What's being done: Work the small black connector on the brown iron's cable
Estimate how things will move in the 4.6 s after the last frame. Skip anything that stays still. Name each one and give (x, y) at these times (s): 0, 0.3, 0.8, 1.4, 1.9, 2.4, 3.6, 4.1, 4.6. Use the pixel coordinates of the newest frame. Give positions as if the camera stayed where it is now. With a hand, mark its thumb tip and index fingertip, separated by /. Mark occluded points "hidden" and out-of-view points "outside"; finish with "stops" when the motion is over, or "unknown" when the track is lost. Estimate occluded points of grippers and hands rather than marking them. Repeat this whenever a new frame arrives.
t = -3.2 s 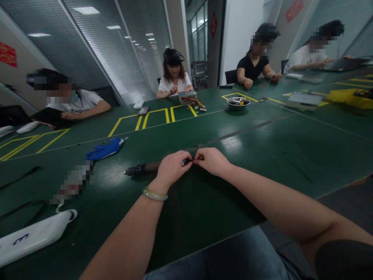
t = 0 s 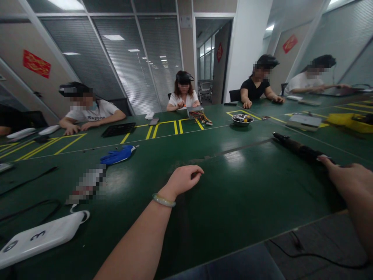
brown and black iron-like electric tool: hidden (300, 148) (301, 148) (302, 148) (298, 145) (272, 147) (159, 181) stops
black cable with small connector: hidden hidden hidden (372, 190) (356, 175) (335, 175) (208, 179) (212, 180) hidden
left hand: (200, 175)/(204, 174) (200, 175)/(204, 174) (201, 174)/(204, 174) (201, 174)/(204, 173) (201, 172)/(203, 171) (201, 169)/(203, 167) (195, 172)/(194, 167) (194, 173)/(195, 168) (197, 175)/(196, 170)

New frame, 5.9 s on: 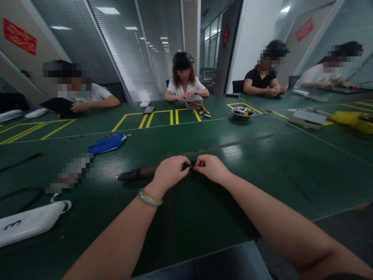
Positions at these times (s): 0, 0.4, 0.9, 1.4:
right hand: (195, 169)/(197, 169) (196, 167)/(199, 167) (195, 167)/(198, 167) (193, 166)/(192, 159)

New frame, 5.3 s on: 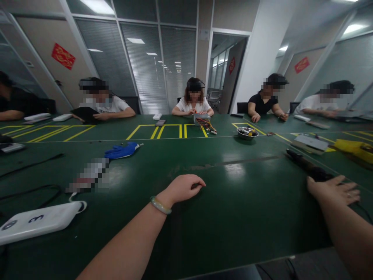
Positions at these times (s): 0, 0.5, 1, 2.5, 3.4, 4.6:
brown and black iron-like electric tool: (307, 164) (305, 167) (303, 169) (161, 182) stops
black cable with small connector: (361, 208) hidden hidden (220, 180) (203, 187) (202, 183)
left hand: (201, 187)/(205, 186) (202, 186)/(206, 185) (202, 186)/(206, 185) (201, 182)/(197, 179) (196, 187)/(198, 183) (198, 187)/(198, 184)

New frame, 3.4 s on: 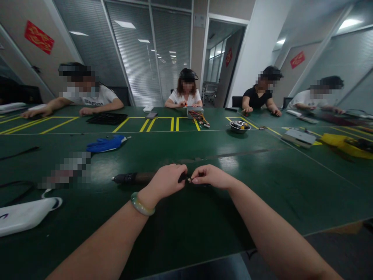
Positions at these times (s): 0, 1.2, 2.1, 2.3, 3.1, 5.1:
brown and black iron-like electric tool: (149, 177) (149, 177) (149, 177) (148, 177) (149, 178) (310, 170)
left hand: (184, 181)/(185, 176) (186, 180)/(186, 178) (186, 180)/(186, 175) (186, 180)/(186, 175) (185, 182)/(187, 176) (186, 178)/(195, 177)
right hand: (193, 184)/(191, 182) (194, 177)/(193, 178) (189, 179)/(191, 178) (189, 179)/(191, 178) (189, 178)/(190, 179) (336, 190)/(332, 196)

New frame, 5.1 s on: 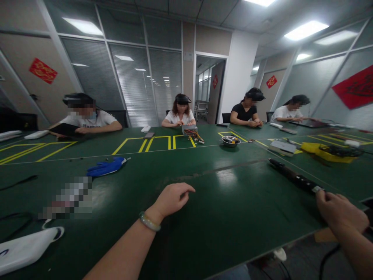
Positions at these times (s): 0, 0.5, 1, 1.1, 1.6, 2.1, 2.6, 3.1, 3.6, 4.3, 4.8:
brown and black iron-like electric tool: (294, 177) (293, 175) (292, 174) (284, 172) (192, 173) (155, 189) (158, 190) stops
black cable with small connector: hidden hidden hidden (333, 203) (230, 185) (220, 189) (209, 195) (211, 174) (199, 191) (192, 189) (191, 192)
left hand: (187, 194)/(195, 192) (186, 193)/(194, 191) (189, 191)/(196, 189) (190, 190)/(196, 188) (187, 182)/(191, 171) (182, 180)/(181, 170) (186, 192)/(189, 182) (186, 192)/(188, 187) (188, 194)/(189, 190) stops

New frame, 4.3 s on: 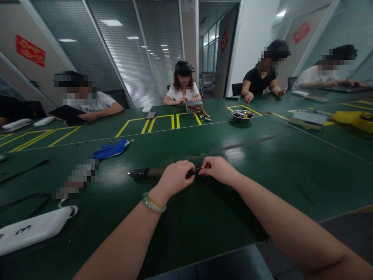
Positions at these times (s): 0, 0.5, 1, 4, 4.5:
brown and black iron-like electric tool: (160, 173) (160, 173) (160, 173) (308, 145) (308, 145)
left hand: (193, 176)/(194, 173) (193, 176)/(195, 173) (194, 176)/(195, 173) (195, 180)/(201, 178) (196, 180)/(201, 178)

